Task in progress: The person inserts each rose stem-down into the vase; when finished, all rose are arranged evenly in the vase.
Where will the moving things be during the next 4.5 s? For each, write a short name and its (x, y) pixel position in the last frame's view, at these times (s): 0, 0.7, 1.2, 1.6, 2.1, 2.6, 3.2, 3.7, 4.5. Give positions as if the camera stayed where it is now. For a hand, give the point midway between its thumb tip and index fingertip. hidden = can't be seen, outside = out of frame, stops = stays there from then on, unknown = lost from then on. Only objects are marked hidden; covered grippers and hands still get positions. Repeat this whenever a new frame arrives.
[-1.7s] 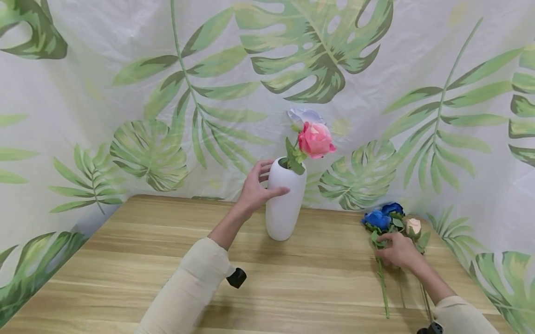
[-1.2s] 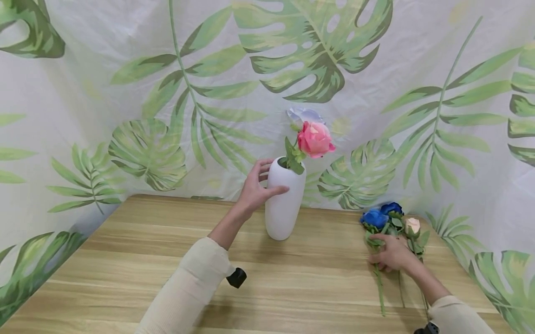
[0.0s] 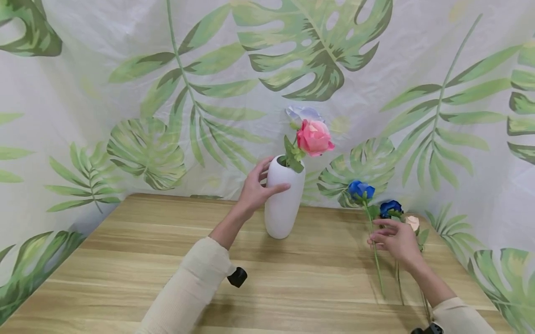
bright blue rose with green stem: (367, 210) (372, 196) (390, 184) (401, 178) (411, 171) (413, 170) (409, 162) (400, 157) (399, 141)
right hand: (361, 227) (363, 212) (369, 199) (374, 192) (378, 180) (378, 174) (371, 165) (361, 160) (355, 144)

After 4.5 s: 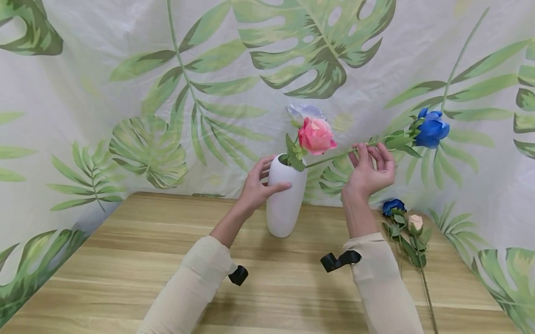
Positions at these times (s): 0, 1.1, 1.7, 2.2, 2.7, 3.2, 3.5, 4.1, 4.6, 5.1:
bright blue rose with green stem: (403, 139) (380, 123) (360, 120) (347, 122) (334, 127) (333, 123) (332, 122) (328, 125) (322, 124) (321, 122)
right hand: (357, 142) (332, 137) (314, 142) (302, 149) (295, 157) (296, 165) (311, 154) (300, 152) (294, 153) (306, 149)

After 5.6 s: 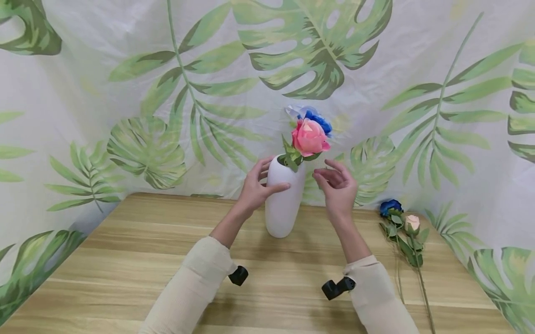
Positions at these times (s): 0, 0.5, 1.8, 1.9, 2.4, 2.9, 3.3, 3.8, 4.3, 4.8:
dark blue rose with thin stem: (393, 222) (393, 222) (393, 222) (393, 222) (392, 222) (393, 211) (389, 205) (375, 201) (371, 197) (372, 193)
right hand: (309, 166) (327, 186) (387, 231) (385, 231) (384, 228) (383, 216) (379, 207) (368, 204) (366, 201) (362, 198)

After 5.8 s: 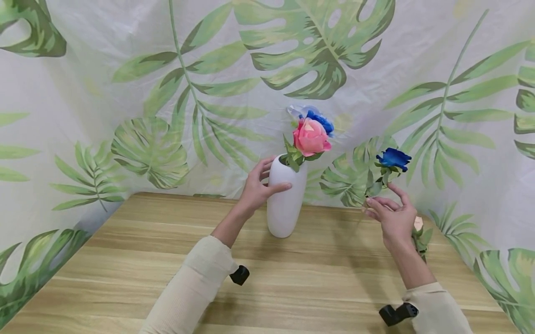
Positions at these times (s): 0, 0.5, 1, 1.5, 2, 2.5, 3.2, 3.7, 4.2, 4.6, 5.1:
dark blue rose with thin stem: (380, 182) (398, 179) (415, 175) (413, 170) (414, 161) (410, 151) (386, 140) (373, 136) (366, 130) (358, 128) (341, 127)
right hand: (366, 189) (379, 185) (391, 180) (389, 174) (388, 163) (381, 154) (354, 145) (342, 143) (336, 141) (330, 138) (317, 142)

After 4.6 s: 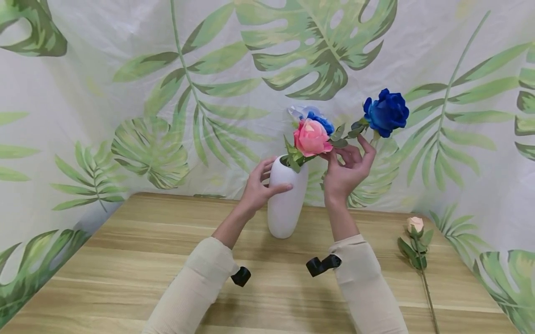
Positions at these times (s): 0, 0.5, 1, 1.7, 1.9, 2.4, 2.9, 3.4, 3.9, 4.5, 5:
dark blue rose with thin stem: (359, 129) (342, 128) (339, 127) (318, 122) (316, 122) (314, 124) (315, 125) (315, 128) (318, 130) stops
right hand: (331, 139) (318, 143) (314, 145) (299, 154) (298, 156) (296, 154) (296, 152) (295, 157) (297, 153) (295, 156) (297, 159)

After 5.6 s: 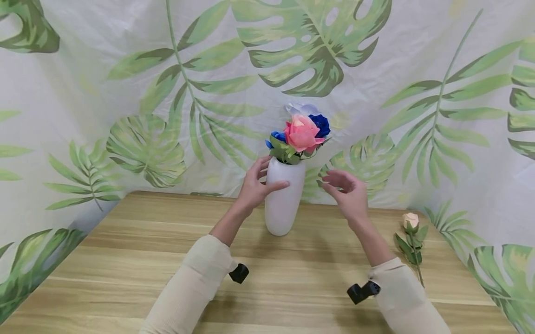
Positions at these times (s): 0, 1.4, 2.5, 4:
peach rosebud with long stem: (413, 246) (413, 246) (409, 246) (394, 221)
right hand: (314, 179) (419, 241) (398, 245) (385, 221)

